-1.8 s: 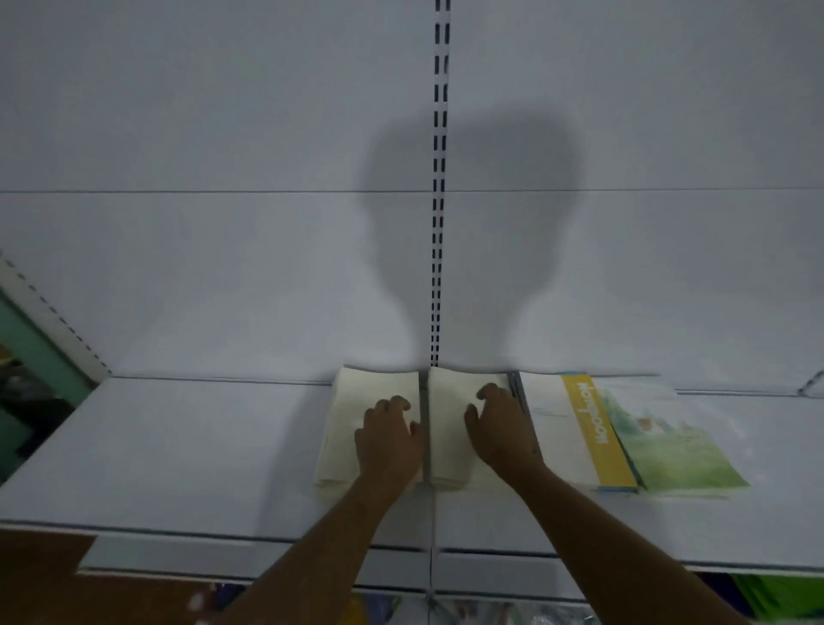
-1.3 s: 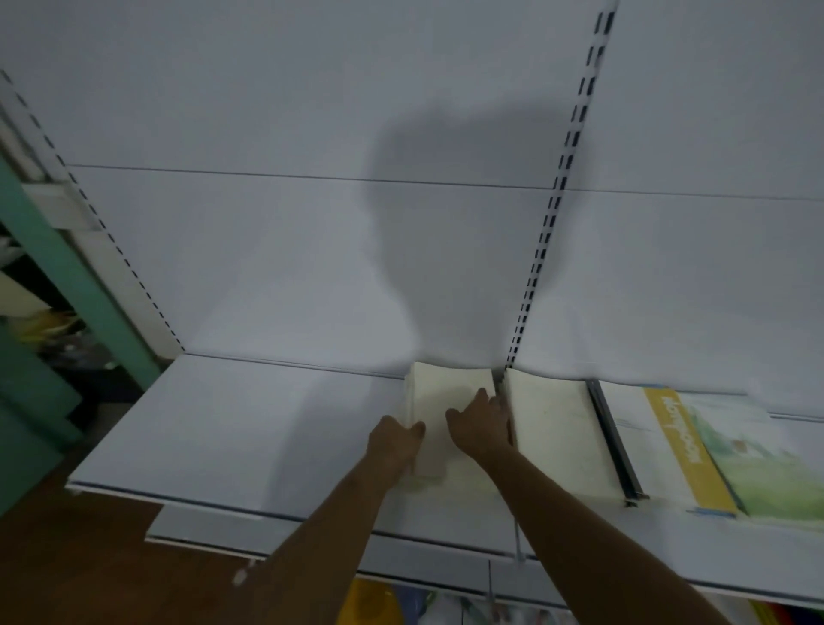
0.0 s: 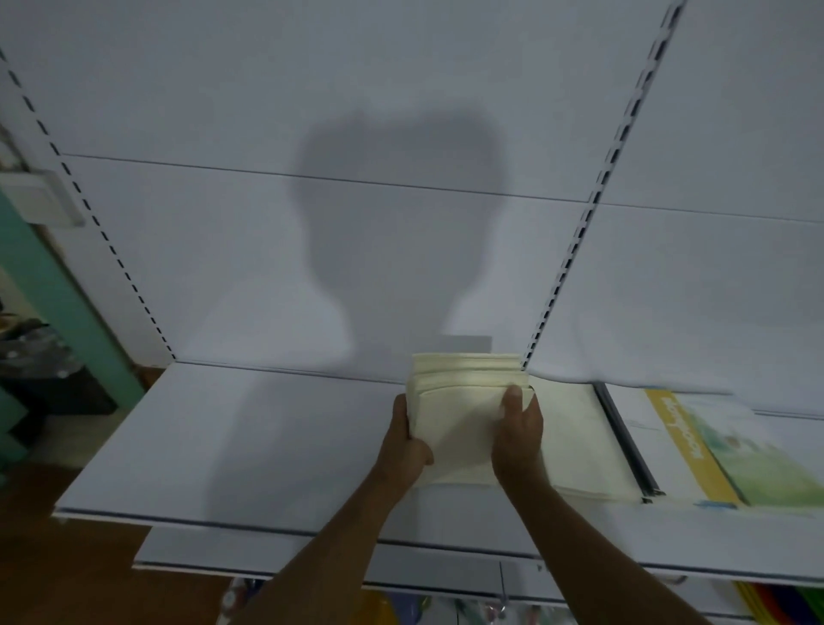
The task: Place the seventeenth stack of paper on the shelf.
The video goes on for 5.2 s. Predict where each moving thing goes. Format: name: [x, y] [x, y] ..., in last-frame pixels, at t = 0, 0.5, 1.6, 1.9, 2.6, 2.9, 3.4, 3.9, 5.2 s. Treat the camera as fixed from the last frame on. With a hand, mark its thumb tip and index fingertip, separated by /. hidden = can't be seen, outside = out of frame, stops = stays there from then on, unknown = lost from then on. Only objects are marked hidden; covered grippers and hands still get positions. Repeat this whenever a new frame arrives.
cream paper stack: [466, 420] [473, 429] [477, 436] [479, 437] [479, 439] [483, 444] [483, 435] [481, 438] [462, 432]
left hand: [435, 461]/[429, 401] [429, 396]/[432, 391] [396, 390]/[437, 381] [396, 392]/[441, 387] [449, 439]/[422, 400] [463, 480]/[436, 416] [462, 479]/[441, 411] [461, 469]/[441, 412] [439, 406]/[413, 420]
right hand: [514, 383]/[496, 381] [535, 384]/[500, 380] [558, 406]/[513, 403] [546, 413]/[511, 409] [558, 425]/[521, 414] [562, 422]/[518, 407] [499, 469]/[513, 399] [505, 471]/[497, 421] [487, 422]/[481, 422]

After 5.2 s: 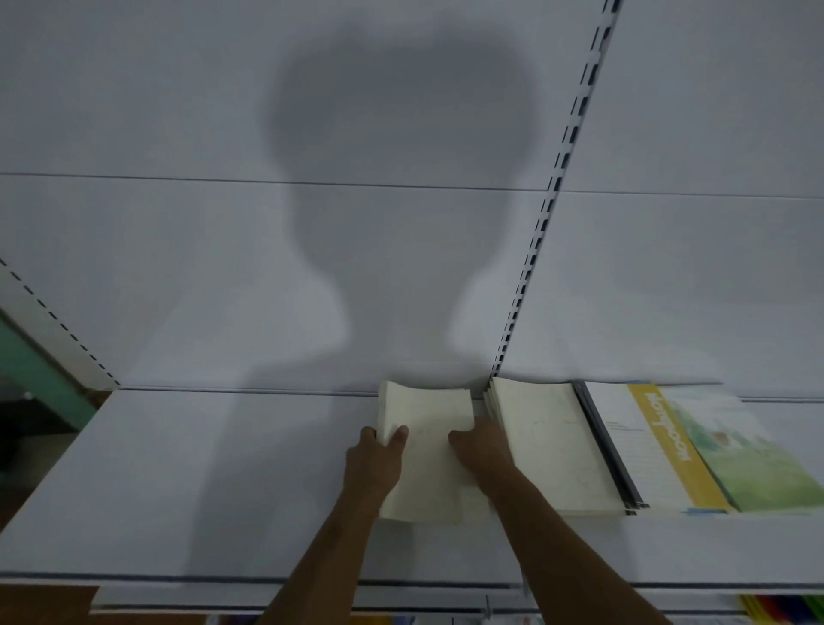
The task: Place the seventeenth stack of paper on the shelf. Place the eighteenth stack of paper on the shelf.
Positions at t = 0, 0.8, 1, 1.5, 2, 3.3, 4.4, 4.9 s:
cream paper stack: [552, 443] [552, 443] [552, 443] [550, 443] [557, 440] [580, 441] [567, 435] [562, 427]
left hand: [403, 424]/[377, 438] [384, 425]/[352, 444] [403, 414]/[377, 411] [548, 436]/[512, 439] [560, 433]/[528, 435] [580, 474]/[527, 399] [533, 464]/[518, 402] [530, 440]/[512, 394]
right hand: [455, 438]/[450, 438] [451, 426]/[477, 416] [507, 411]/[513, 400] [573, 446]/[577, 455] [576, 451]/[577, 444] [609, 475]/[591, 418] [600, 461]/[587, 426] [599, 435]/[598, 413]

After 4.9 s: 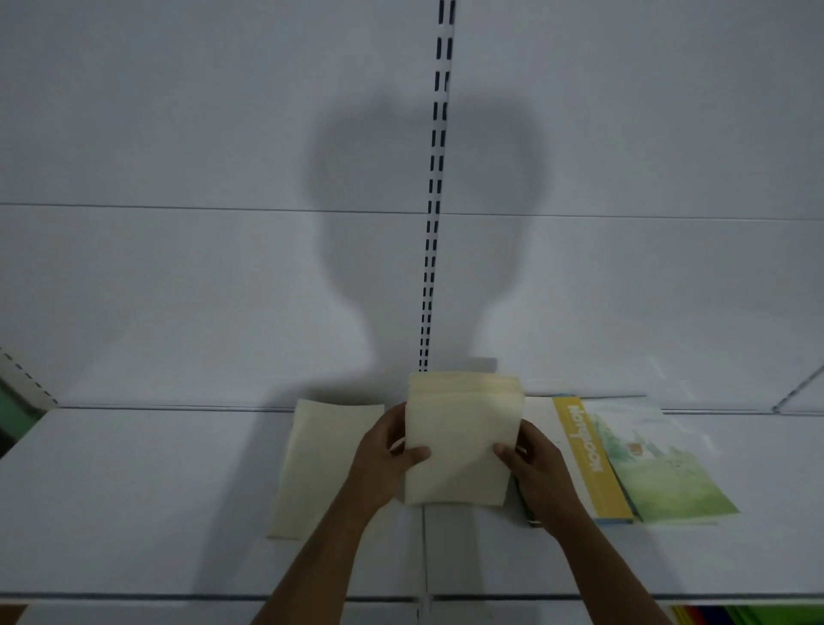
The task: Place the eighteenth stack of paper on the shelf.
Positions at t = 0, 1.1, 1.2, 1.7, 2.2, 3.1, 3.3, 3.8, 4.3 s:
cream paper stack: [461, 438] [457, 465] [457, 466] [449, 463] stops
left hand: [429, 452]/[416, 407] [422, 448]/[409, 443] [424, 449]/[404, 438] [481, 436]/[456, 416] [557, 443]/[547, 456] [554, 442]/[499, 432] [551, 445]/[505, 434] [551, 428]/[524, 431] [566, 432]/[537, 433]
right hand: [495, 446]/[495, 423] [488, 446]/[489, 451] [481, 448]/[485, 451] [530, 435]/[537, 424] [613, 448]/[608, 447] [620, 444]/[613, 436] stops

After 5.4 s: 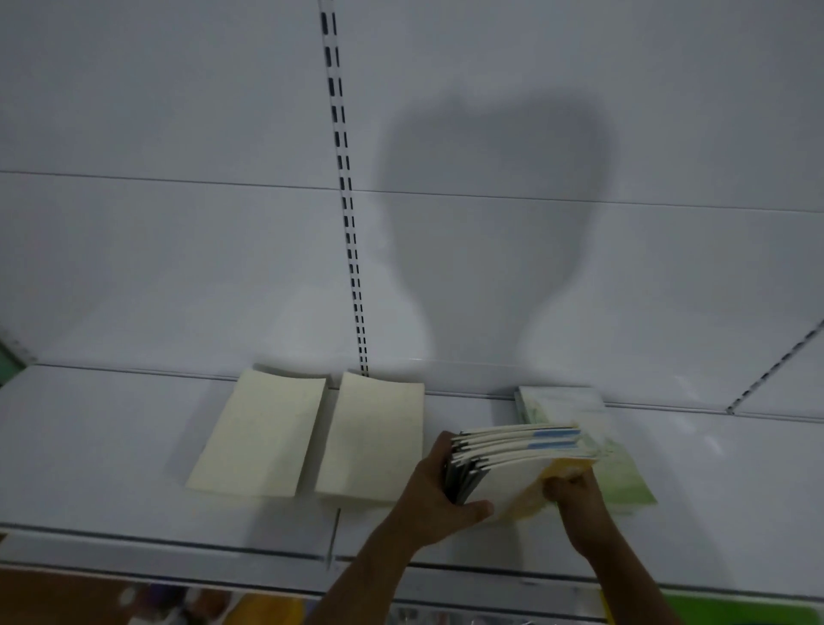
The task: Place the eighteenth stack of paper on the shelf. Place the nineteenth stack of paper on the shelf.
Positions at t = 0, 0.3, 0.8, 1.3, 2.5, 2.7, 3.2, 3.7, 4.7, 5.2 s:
white and yellow notebook stack: [514, 469] [515, 472] [514, 469] [508, 460] [500, 438] [500, 443] [498, 446] [497, 443] [491, 439] [489, 446]
left hand: [488, 502]/[468, 443] [480, 507]/[471, 443] [510, 494]/[465, 412] [502, 467]/[454, 403] [504, 439]/[445, 372] [501, 440]/[444, 374] [478, 460]/[439, 401] [467, 439]/[438, 411] [455, 405]/[444, 390] [453, 405]/[436, 409]
right hand: [538, 490]/[532, 460] [537, 507]/[527, 481] [536, 500]/[528, 427] [532, 487]/[544, 411] [518, 464]/[540, 392] [518, 469]/[535, 396] [524, 470]/[538, 416] [533, 459]/[527, 437] [531, 420]/[515, 412] [519, 417]/[523, 424]

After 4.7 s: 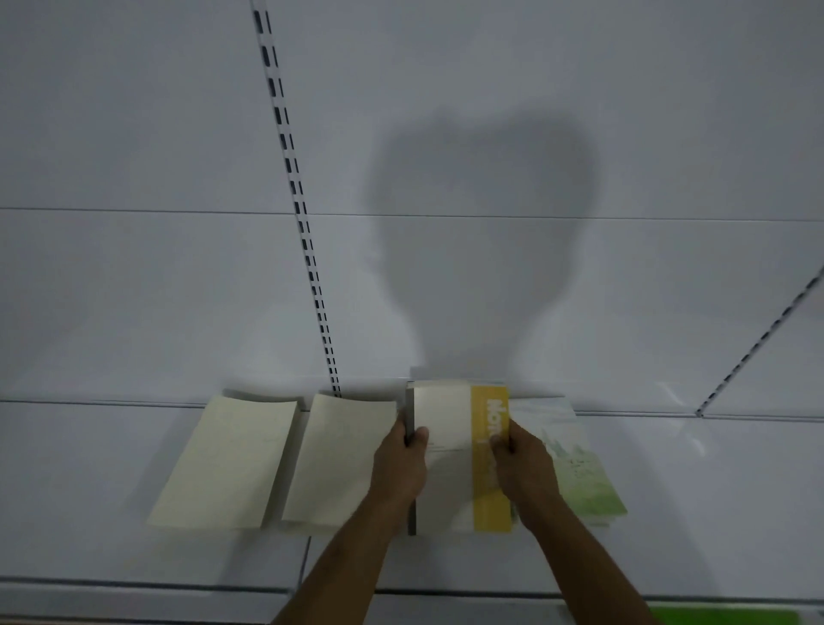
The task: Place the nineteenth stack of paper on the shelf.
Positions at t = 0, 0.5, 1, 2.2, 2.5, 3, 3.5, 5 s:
white and yellow notebook stack: [460, 456] [460, 463] [458, 470] [446, 468] stops
green illustrated notebook stack: [564, 456] [564, 456] [564, 456] [564, 456] [567, 460] [580, 455] [610, 462] [643, 451]
left hand: [421, 424]/[413, 408] [422, 422]/[407, 428] [459, 428]/[414, 431] [521, 451]/[503, 437] [550, 441]/[508, 428] [561, 433]/[497, 428] [596, 444]/[552, 450] [632, 464]/[581, 413]
right hand: [498, 435]/[482, 427] [489, 431]/[492, 439] [486, 441]/[484, 442] [564, 453]/[586, 448] [589, 445]/[611, 440] [571, 443]/[582, 454] [604, 441]/[609, 459] [647, 471]/[635, 425]

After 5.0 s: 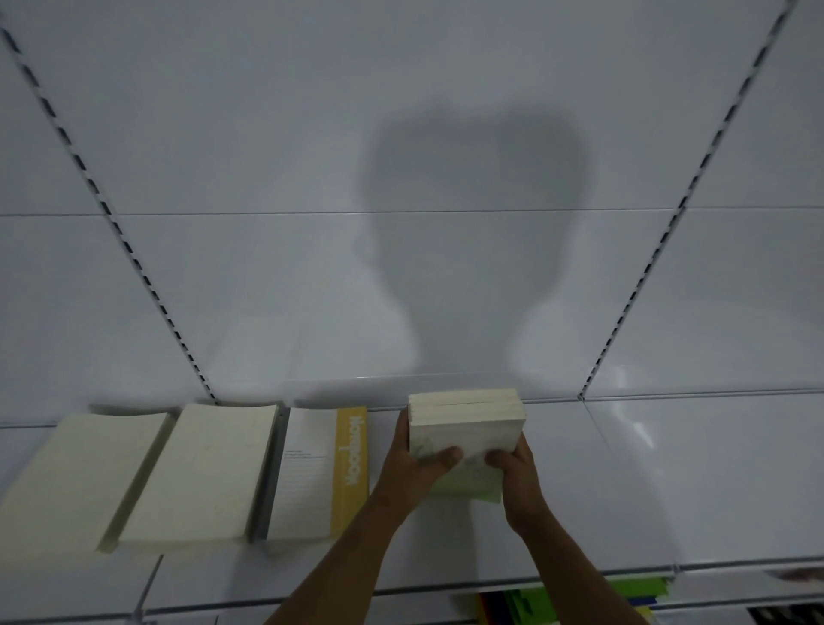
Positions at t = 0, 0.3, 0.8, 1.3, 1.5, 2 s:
green illustrated notebook stack: [465, 442] [464, 447] [464, 446] [456, 466] [457, 461] [454, 456]
left hand: [466, 455]/[433, 406] [459, 462]/[422, 411] [454, 418]/[428, 409] [447, 446]/[425, 454] [449, 439]/[420, 448] [450, 438]/[415, 443]
right hand: [486, 460]/[482, 415] [489, 470]/[489, 424] [500, 439]/[486, 427] [479, 449]/[475, 457] [480, 450]/[477, 463] [476, 444]/[482, 449]

